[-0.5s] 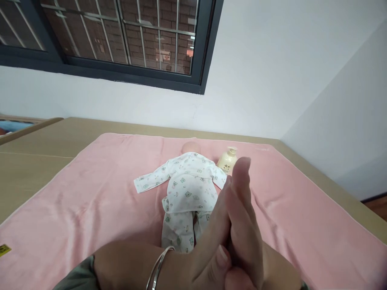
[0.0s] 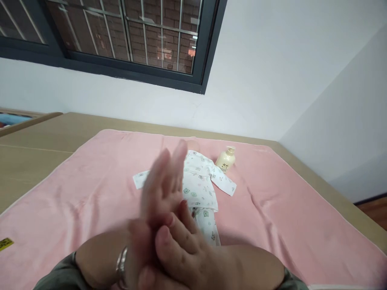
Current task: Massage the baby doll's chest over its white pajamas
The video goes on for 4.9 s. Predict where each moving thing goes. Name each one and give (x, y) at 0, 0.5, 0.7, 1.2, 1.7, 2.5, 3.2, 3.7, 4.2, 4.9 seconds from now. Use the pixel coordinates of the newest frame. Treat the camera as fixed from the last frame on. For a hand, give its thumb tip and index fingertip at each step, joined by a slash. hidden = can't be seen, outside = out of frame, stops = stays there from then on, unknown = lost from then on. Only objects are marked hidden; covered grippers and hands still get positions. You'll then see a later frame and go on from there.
baby doll in white patterned pajamas: (197, 196) (197, 196) (197, 196) (188, 194) (189, 197) (191, 196) (188, 198) (192, 193) (191, 197) (191, 199)
left hand: (142, 179)/(157, 153) (159, 150)/(173, 138) (161, 139)/(172, 132) (184, 153)/(188, 155) (181, 154)/(186, 153) (179, 155)/(182, 151) (178, 155)/(183, 154) (184, 161)/(185, 154) (190, 164)/(188, 157) (189, 167)/(187, 162)
right hand: outside/(120, 269) (159, 259)/(177, 189) (177, 192)/(168, 165) (188, 169)/(179, 162) (189, 170)/(181, 160) (192, 165)/(195, 156) (186, 174)/(181, 163) (194, 161)/(196, 155) (195, 164)/(195, 161) (192, 163)/(197, 157)

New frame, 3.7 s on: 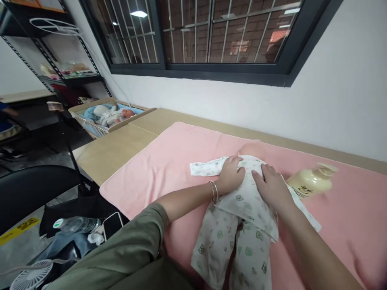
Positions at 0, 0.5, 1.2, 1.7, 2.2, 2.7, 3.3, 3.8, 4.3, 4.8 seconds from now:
left hand: (243, 166)/(246, 160) (249, 172)/(247, 164) (248, 175)/(245, 169) (246, 169)/(245, 166) (247, 170)/(246, 165) (247, 167)/(244, 164) (245, 172)/(245, 175) (246, 175)/(246, 180) (247, 177)/(249, 169) (246, 168)/(245, 164)
right hand: (254, 171)/(258, 165) (256, 175)/(256, 171) (252, 172)/(260, 167) (254, 173)/(257, 169) (253, 170)/(258, 166) (253, 171)/(257, 167) (251, 178)/(253, 169) (256, 173)/(257, 169) (252, 171)/(258, 165) (255, 174)/(253, 167)

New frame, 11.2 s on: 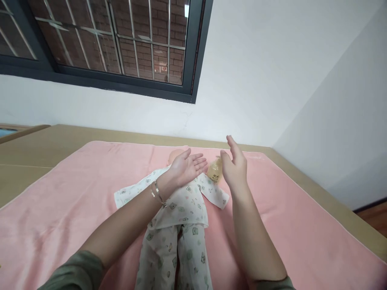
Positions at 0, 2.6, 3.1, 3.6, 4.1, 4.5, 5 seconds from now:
baby doll in white patterned pajamas: (181, 211) (181, 211) (181, 211) (181, 211) (181, 211) (171, 214) (173, 214)
left hand: (191, 150)/(203, 154) (148, 209)/(173, 159) (108, 171)/(167, 158) (170, 191)/(185, 179) (131, 147)/(155, 145) (168, 163)/(171, 164) (167, 169)/(172, 164)
right hand: (223, 151)/(224, 136) outside/(126, 214) (126, 264)/(142, 196) (159, 222)/(152, 177) (116, 282)/(98, 260) (169, 182)/(162, 175) (172, 181)/(174, 168)

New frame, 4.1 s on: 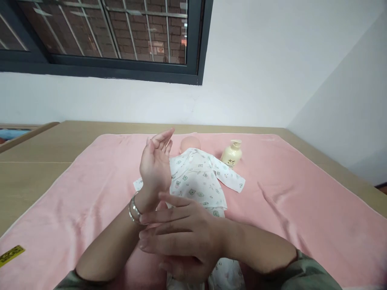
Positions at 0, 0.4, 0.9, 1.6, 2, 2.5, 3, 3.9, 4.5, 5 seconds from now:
left hand: (148, 136)/(171, 132) (182, 151)/(186, 151) (182, 157)/(186, 152) (179, 156)/(186, 153) (180, 157)/(185, 152) (190, 161)/(187, 155) (190, 162)/(186, 156) (191, 166)/(189, 159) (186, 160)/(186, 158) (191, 168)/(191, 160)
right hand: (157, 263)/(137, 246) (186, 170)/(178, 164) (188, 169)/(188, 156) (188, 163)/(188, 153) (189, 176)/(179, 166) (194, 165)/(196, 156) (195, 162)/(197, 154) (196, 161)/(192, 162) (192, 163)/(190, 157) (195, 160)/(196, 152)

